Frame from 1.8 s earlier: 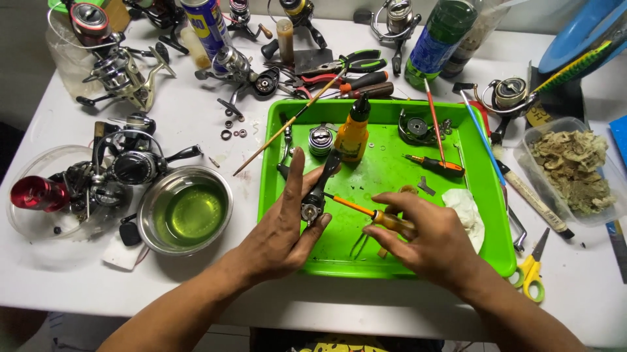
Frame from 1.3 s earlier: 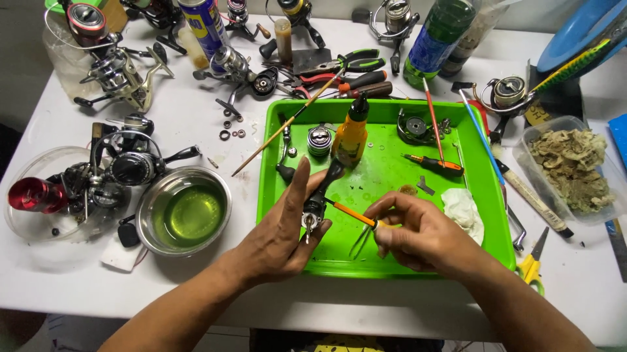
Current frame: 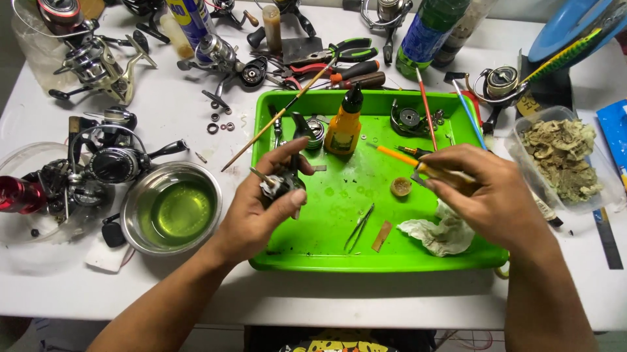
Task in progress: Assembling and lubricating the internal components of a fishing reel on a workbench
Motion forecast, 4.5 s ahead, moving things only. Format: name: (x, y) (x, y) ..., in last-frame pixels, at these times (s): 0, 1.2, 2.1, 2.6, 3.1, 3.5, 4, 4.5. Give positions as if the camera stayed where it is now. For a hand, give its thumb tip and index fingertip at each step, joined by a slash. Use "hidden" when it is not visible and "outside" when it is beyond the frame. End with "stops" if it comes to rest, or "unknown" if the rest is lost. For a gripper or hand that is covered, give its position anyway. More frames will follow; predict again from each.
black fishing reel body: (281, 185) (294, 191) (301, 192) (302, 194) (305, 195) stops
yellow-handled screwdriver: (426, 169) (386, 203) (378, 211) (377, 211) (378, 212) (382, 213) (383, 215) (387, 215)
left hand: (303, 194)/(306, 142) (288, 175)/(308, 153) (294, 205)/(319, 159) (297, 213)/(321, 159) (307, 213)/(325, 161) (311, 210)/(329, 179) (312, 213)/(330, 175) (306, 225)/(328, 171)
right hand: (428, 192)/(426, 165) (405, 218)/(402, 197) (393, 224)/(386, 211) (393, 225)/(384, 213) (396, 226)/(386, 212) (400, 225)/(390, 210) (401, 224)/(390, 212) (406, 226)/(396, 208)

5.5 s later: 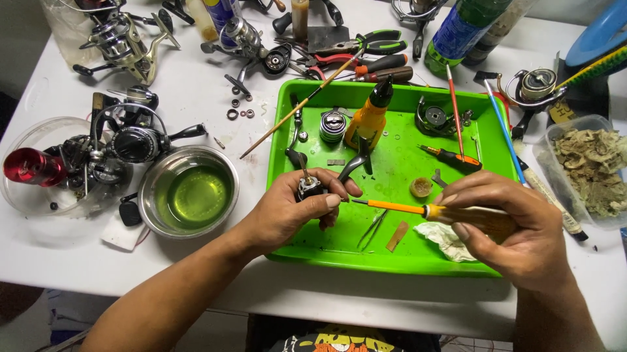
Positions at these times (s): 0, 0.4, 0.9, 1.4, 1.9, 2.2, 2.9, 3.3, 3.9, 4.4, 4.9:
black fishing reel body: (312, 190) (314, 192) (312, 195) (312, 197) (303, 178) (303, 175) (305, 176) (305, 176) (305, 176) (318, 182) (329, 192)
yellow-handled screwdriver: (434, 212) (427, 215) (418, 215) (419, 214) (502, 167) (508, 175) (477, 183) (472, 183) (481, 185) (482, 195) (424, 210)
left hand: (337, 200)/(338, 199) (338, 201)/(339, 201) (340, 197)/(341, 197) (340, 198)/(346, 193) (323, 186)/(336, 156) (322, 184)/(333, 155) (322, 185)/(335, 155) (323, 187)/(337, 156) (324, 189)/(337, 157) (317, 207)/(345, 158) (335, 218)/(356, 167)
right hand: (453, 227)/(449, 204) (448, 231)/(441, 208) (436, 230)/(430, 213) (430, 235)/(435, 208) (520, 201)/(537, 172) (530, 185)/(540, 165) (479, 182)/(488, 176) (472, 182)/(482, 177) (485, 180)/(495, 178) (524, 201)/(518, 186) (457, 223)/(458, 200)

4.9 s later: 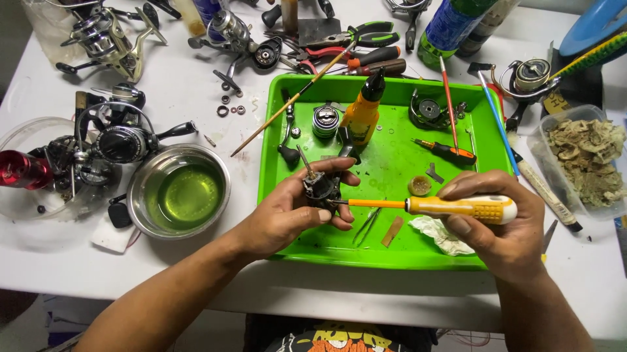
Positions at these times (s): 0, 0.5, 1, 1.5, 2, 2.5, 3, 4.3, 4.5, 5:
yellow-handled screwdriver: (418, 205) (411, 207) (402, 205) (396, 196) (396, 195) (396, 190) (395, 195) (391, 195) (391, 200) (394, 213)
left hand: (328, 216)/(349, 163) (337, 218)/(352, 166) (335, 208)/(346, 161) (329, 200)/(337, 155) (330, 201)/(338, 156) (331, 201)/(339, 154) (326, 202)/(337, 155) (325, 200)/(335, 154) (323, 200)/(335, 155) (328, 204)/(339, 156)
right hand: (452, 218)/(453, 194) (440, 223)/(444, 199) (436, 223)/(437, 194) (451, 208)/(452, 185) (458, 198)/(448, 205) (455, 199)/(445, 194) (451, 202)/(446, 188) (432, 202)/(428, 188) (425, 211)/(436, 206) (397, 217)/(398, 205)

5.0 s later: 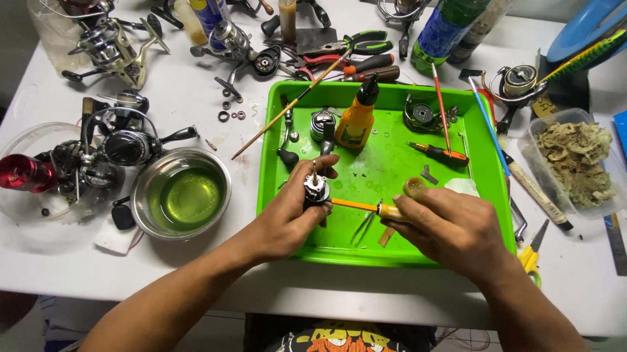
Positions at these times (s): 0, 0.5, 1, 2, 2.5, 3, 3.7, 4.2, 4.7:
black fishing reel body: (316, 190) (320, 192) (320, 193) (318, 193) (289, 167) (293, 174) (304, 195) (304, 200) (310, 208)
yellow-handled screwdriver: (388, 211) (388, 215) (385, 217) (381, 222) (419, 179) (415, 184) (409, 205) (415, 210) (417, 209)
left hand: (325, 204)/(335, 158) (325, 206)/(338, 158) (325, 207)/(339, 157) (318, 211)/(337, 160) (308, 183)/(309, 146) (316, 182)/(316, 164) (336, 202)/(339, 197) (337, 208)/(341, 203) (339, 208)/(342, 204)
right hand: (391, 215)/(392, 204) (387, 222)/(384, 207) (380, 225)/(380, 210) (372, 234)/(378, 218) (417, 197)/(420, 171) (414, 197)/(417, 183) (412, 223)/(409, 198) (420, 228)/(417, 202) (419, 216)/(414, 203)

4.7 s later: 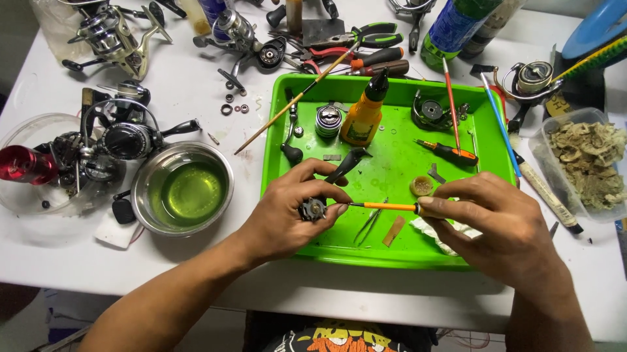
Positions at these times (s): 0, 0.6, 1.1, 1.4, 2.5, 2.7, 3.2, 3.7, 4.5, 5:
black fishing reel body: (313, 206) (321, 216) (304, 189) (306, 181) (306, 187) (304, 187) (305, 188) (305, 188) (323, 197) (330, 214)
yellow-handled screwdriver: (424, 209) (423, 214) (466, 182) (497, 175) (482, 187) (471, 186) (465, 187) (470, 190) (495, 199) (453, 225)
left hand: (343, 207)/(347, 203) (344, 214)/(350, 202) (336, 195)/(340, 180) (319, 171)/(315, 165) (289, 147)/(321, 164) (288, 148)/(322, 164) (289, 148)/(322, 164) (288, 150)/(321, 165) (327, 206)/(345, 173) (341, 237)/(360, 184)
right hand: (426, 217)/(422, 203) (425, 230)/(421, 207) (483, 210)/(490, 176) (516, 185)/(544, 167) (493, 183)/(502, 175) (480, 184)/(489, 177) (471, 186)/(480, 179) (478, 187)/(486, 181) (546, 197)/(539, 184) (498, 247)/(498, 217)

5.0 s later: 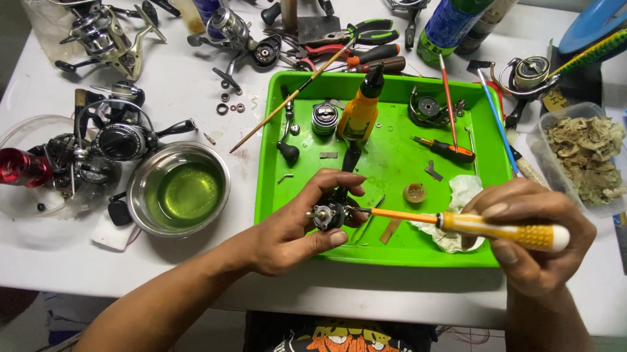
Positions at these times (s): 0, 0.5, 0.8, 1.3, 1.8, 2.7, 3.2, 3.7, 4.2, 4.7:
black fishing reel body: (329, 212) (328, 215) (329, 217) (330, 216) (331, 216) (321, 203) stops
yellow-handled screwdriver: (453, 222) (438, 231) (434, 231) (434, 231) (429, 233) (411, 197) (408, 193) (407, 199) (405, 194) (405, 191)
left hand: (340, 235)/(358, 181) (343, 238)/(346, 174) (344, 241)/(341, 167) (345, 244)/(344, 166) (345, 244)/(341, 163) (334, 220)/(330, 156) (335, 220)/(330, 154) (336, 217)/(331, 151) (336, 217)/(328, 148) (336, 216)/(327, 148)
right hand: (498, 244)/(498, 214) (482, 256)/(484, 227) (479, 256)/(479, 225) (478, 256)/(478, 225) (471, 258)/(471, 229) (474, 201)/(462, 182) (473, 188)/(459, 192) (474, 194)/(456, 219) (470, 190)/(452, 202) (463, 194)/(457, 181)

